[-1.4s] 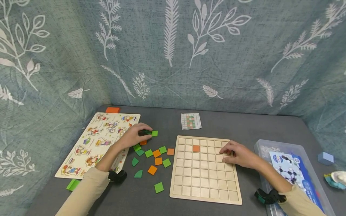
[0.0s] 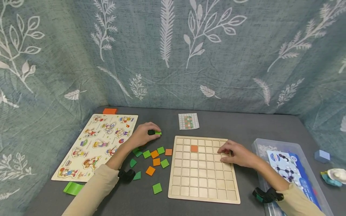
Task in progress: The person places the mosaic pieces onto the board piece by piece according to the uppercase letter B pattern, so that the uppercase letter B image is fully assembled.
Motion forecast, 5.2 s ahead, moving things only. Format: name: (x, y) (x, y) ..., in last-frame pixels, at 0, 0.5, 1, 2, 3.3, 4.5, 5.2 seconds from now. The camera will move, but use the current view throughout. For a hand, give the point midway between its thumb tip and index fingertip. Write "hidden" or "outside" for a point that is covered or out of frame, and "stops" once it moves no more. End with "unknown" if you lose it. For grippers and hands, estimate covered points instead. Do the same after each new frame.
light green square tile: (158, 133) (200, 150) stops
dark green quarter-circle tile: (145, 132) (145, 132) (145, 132) (145, 132) (147, 132) (211, 146) (211, 149)
left hand: (155, 134) (194, 150) (196, 151) (169, 134) (142, 132) (201, 145) (203, 149)

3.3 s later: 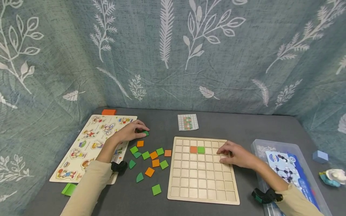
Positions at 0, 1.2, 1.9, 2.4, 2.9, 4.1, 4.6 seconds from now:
dark green quarter-circle tile: (146, 133) (210, 147) (210, 150) stops
left hand: (141, 133) (201, 145) (203, 149) (202, 151) (179, 145) (129, 150) (129, 151)

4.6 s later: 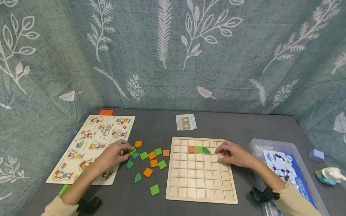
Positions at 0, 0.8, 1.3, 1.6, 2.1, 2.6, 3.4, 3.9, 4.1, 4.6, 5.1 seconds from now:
light green square tile: (132, 151) (136, 144) (187, 156) (191, 157) stops
left hand: (127, 151) (133, 147) (180, 156) (183, 158) (185, 158) (180, 156) (134, 140) (134, 143) stops

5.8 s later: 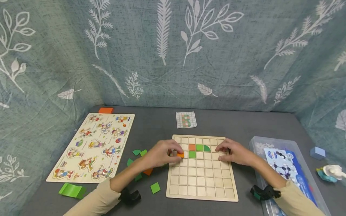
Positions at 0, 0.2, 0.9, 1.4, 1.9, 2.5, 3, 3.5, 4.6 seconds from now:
orange square tile: (180, 155) (190, 162) stops
light green square tile: (143, 152) (143, 152) (143, 152) (143, 152) (143, 152) (143, 152) (144, 153) (144, 153) (199, 161)
left hand: (174, 155) (184, 162) (188, 165) (187, 164) (178, 160) (142, 151) (141, 154) (141, 153) (195, 163)

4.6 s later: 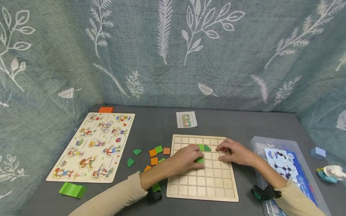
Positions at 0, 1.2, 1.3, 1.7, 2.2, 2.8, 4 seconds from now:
orange square tile: (153, 152) (153, 152) (153, 152) (153, 152) (153, 153) (154, 152) (161, 144)
left hand: (196, 163) (186, 157) (176, 153) (153, 147) (147, 155) (147, 155) (156, 147)

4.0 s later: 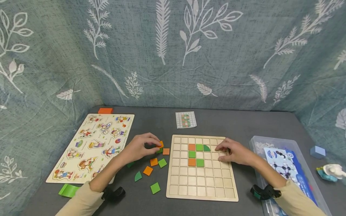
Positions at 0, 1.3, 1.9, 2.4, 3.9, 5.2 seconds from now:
orange square tile: (161, 145) (208, 156) stops
dark green quarter-circle tile: (130, 164) (130, 164) (130, 164) (130, 164) (130, 165) (164, 158)
left hand: (155, 147) (200, 157) (185, 151) (149, 147) (127, 165) (161, 156)

